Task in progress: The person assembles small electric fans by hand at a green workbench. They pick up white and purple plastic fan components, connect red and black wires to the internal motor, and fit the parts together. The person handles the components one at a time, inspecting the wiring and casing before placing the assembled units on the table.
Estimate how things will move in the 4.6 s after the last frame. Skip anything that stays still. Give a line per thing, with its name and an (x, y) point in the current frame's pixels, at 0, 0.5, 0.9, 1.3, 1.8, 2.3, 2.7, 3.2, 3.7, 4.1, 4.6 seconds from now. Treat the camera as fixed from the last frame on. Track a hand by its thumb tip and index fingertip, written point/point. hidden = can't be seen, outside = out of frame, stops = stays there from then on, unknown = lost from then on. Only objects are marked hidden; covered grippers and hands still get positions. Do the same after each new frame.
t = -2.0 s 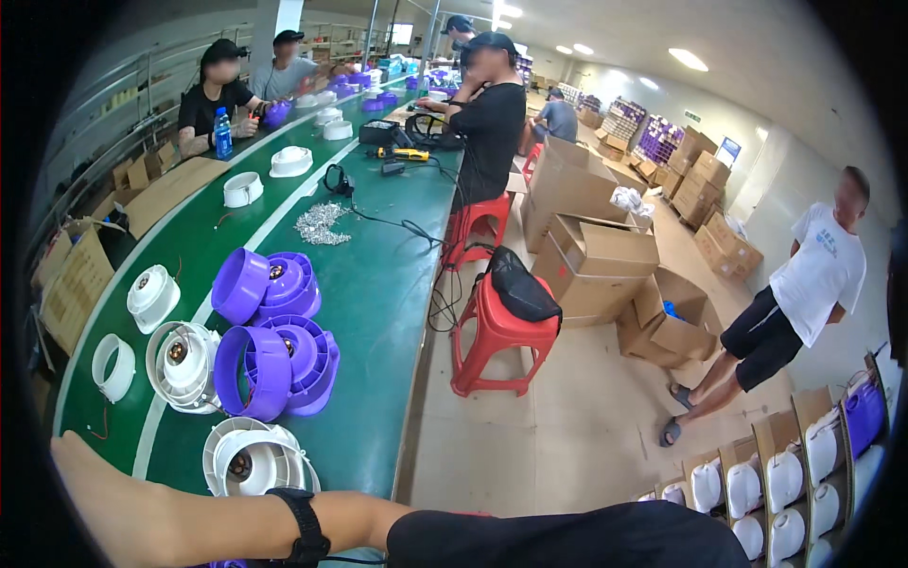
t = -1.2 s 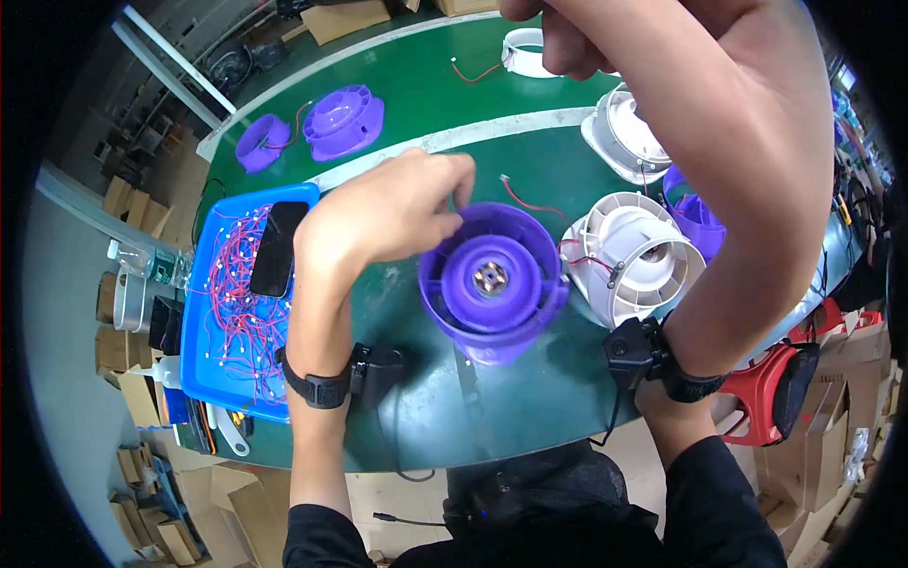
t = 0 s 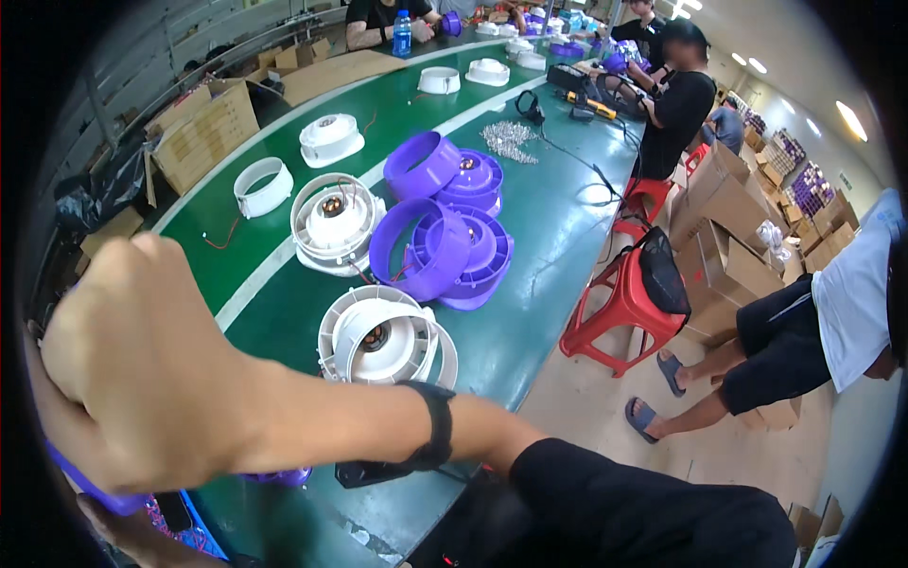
purple ring casing with wired circuit board: (102, 486) (78, 350) (104, 306) (94, 354) (104, 415) (98, 368) (79, 349) (76, 407) (61, 393) hidden (64, 411)
right hand: (77, 382)/(121, 376) (76, 444)/(121, 429) (82, 413)/(114, 408) (107, 453)/(130, 444) (67, 339)/(142, 383) (64, 342)/(64, 256) (71, 454)/(60, 229) unknown

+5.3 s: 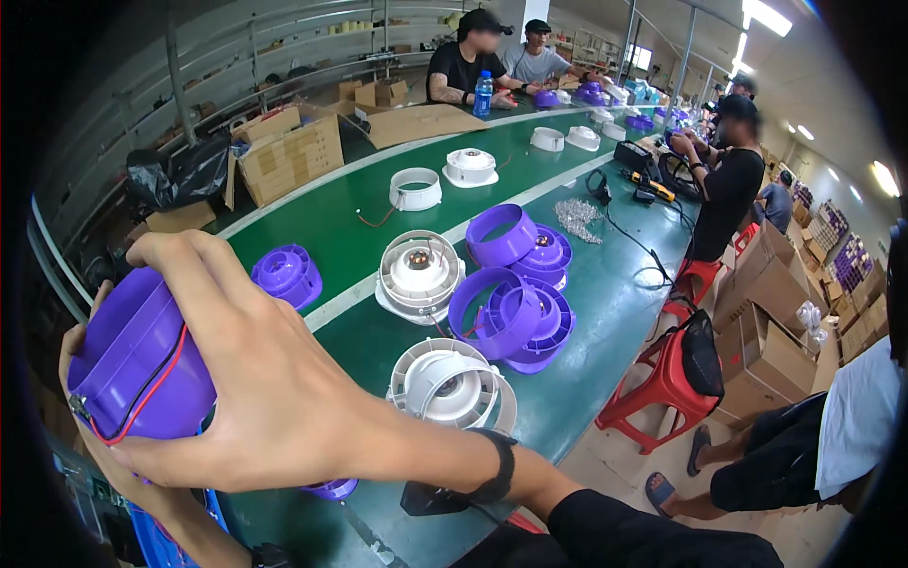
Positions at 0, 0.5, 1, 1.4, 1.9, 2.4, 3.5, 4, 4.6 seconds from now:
purple ring casing with wired circuit board: (142, 358) (140, 342) (111, 327) (117, 323) (122, 313) (98, 357) (92, 379) (96, 385) (97, 373)
right hand: (158, 444)/(162, 242) (124, 367)/(157, 254) (141, 423)/(168, 180) (147, 440)/(169, 177) (152, 448)/(154, 170) (160, 483)/(123, 189) (179, 501)/(100, 245) (187, 502)/(97, 251) (118, 488)/(148, 207)

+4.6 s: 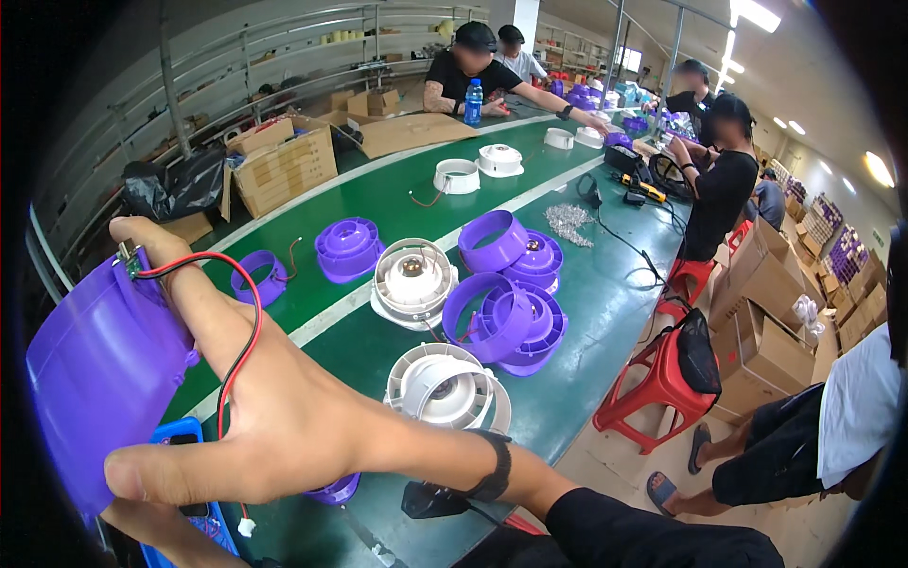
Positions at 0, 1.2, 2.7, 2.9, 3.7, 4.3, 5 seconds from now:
purple ring casing with wired circuit board: (106, 376) (79, 326) (165, 370) (154, 398) stops
purple fan base with motor: (333, 488) (333, 488) (333, 488) (333, 488) (333, 488) (333, 488) (264, 477)
right hand: (130, 478)/(156, 221) (168, 330)/(189, 198) (249, 471)/(219, 427) (264, 493)/(242, 451) (281, 502)/(259, 465) (278, 498)/(241, 460) (292, 493)/(266, 454)

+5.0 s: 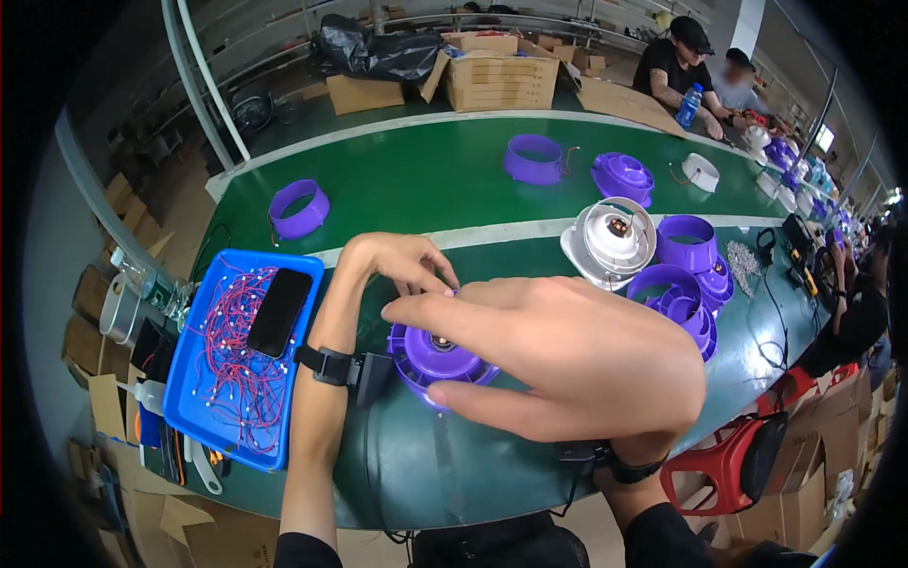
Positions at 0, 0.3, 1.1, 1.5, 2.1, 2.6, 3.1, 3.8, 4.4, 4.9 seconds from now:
purple fan base with motor: (441, 358) (473, 254) (377, 190) (349, 193) (414, 191) stops
white ring casing with wire: (629, 345) (629, 345) (629, 345) (629, 345) (629, 345) (618, 333) (456, 188) (594, 166) (710, 142) (616, 258)
white fan base with motor: (632, 353) (632, 353) (632, 353) (632, 353) (632, 353) (632, 353) (632, 353) (632, 353) (543, 292) (500, 296)
left hand: (446, 298)/(454, 287) (441, 230)/(445, 220) (382, 207)/(377, 194) (357, 205)/(351, 196) (364, 186)/(363, 176) (553, 317)/(581, 294) (415, 191)/(426, 169) (485, 213)/(480, 187) (501, 268)/(500, 228) (479, 294)/(474, 274)
right hand: (456, 388)/(448, 333) (456, 394)/(412, 324) (452, 394)/(402, 323) (454, 395)/(401, 320) (449, 393)/(460, 368) (432, 423)/(437, 392) (481, 218)/(505, 148) (604, 97)/(602, 53) (638, 144)/(642, 82) (579, 250)/(574, 208)

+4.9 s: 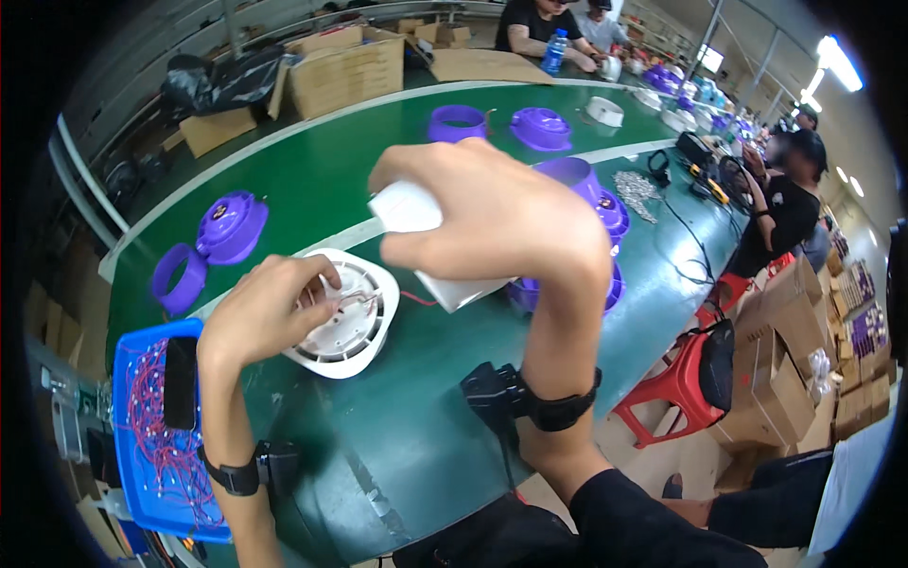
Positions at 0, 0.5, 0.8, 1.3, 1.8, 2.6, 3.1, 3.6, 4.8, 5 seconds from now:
white ring casing with wire: (433, 241) (399, 260) (396, 264) (436, 284) (409, 288) (423, 277) (480, 214) (462, 231) (440, 207) (350, 218)
white fan base with motor: (340, 314) (324, 329) (324, 327) (322, 335) (321, 331) (323, 337) (319, 336) (307, 333) (285, 313) (257, 310)
left hand: (335, 312)/(327, 290) (352, 306)/(355, 290) (335, 330)/(348, 301) (337, 318)/(340, 307) (359, 343)/(356, 328) (369, 333)/(346, 332) (364, 344)/(360, 319) (376, 353)/(354, 323) (364, 321)/(341, 274) (346, 299)/(334, 278)
right hand: (405, 239)/(398, 191) (402, 235)/(385, 183) (403, 232)/(392, 181) (443, 229)/(448, 190) (424, 237)/(430, 193) (442, 223)/(437, 174) (482, 158)/(492, 114) (461, 178)/(476, 130) (480, 82)/(447, 68) (391, 56)/(345, 58)

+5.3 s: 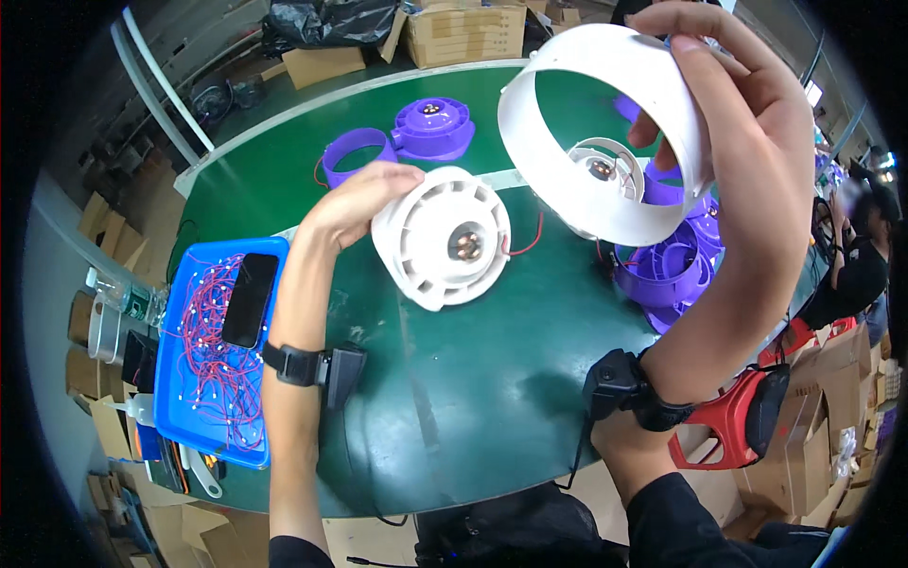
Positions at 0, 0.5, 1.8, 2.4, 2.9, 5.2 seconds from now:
white ring casing with wire: (603, 135) (661, 110) (351, 72) (328, 77) (356, 57) (242, 192)
white fan base with motor: (444, 239) (477, 253) (477, 253) (477, 253) (477, 253) (446, 280)
left hand: (430, 179)/(438, 194) (380, 149)/(385, 148) (193, 106)/(256, 29) (194, 103)/(256, 36) (208, 79)/(263, 21) (466, 307)/(466, 242)
right hand: (684, 40)/(640, 25) (573, 51)/(546, 37) (340, 50)/outside (308, 91)/outside outside (424, 164)/(427, 149)

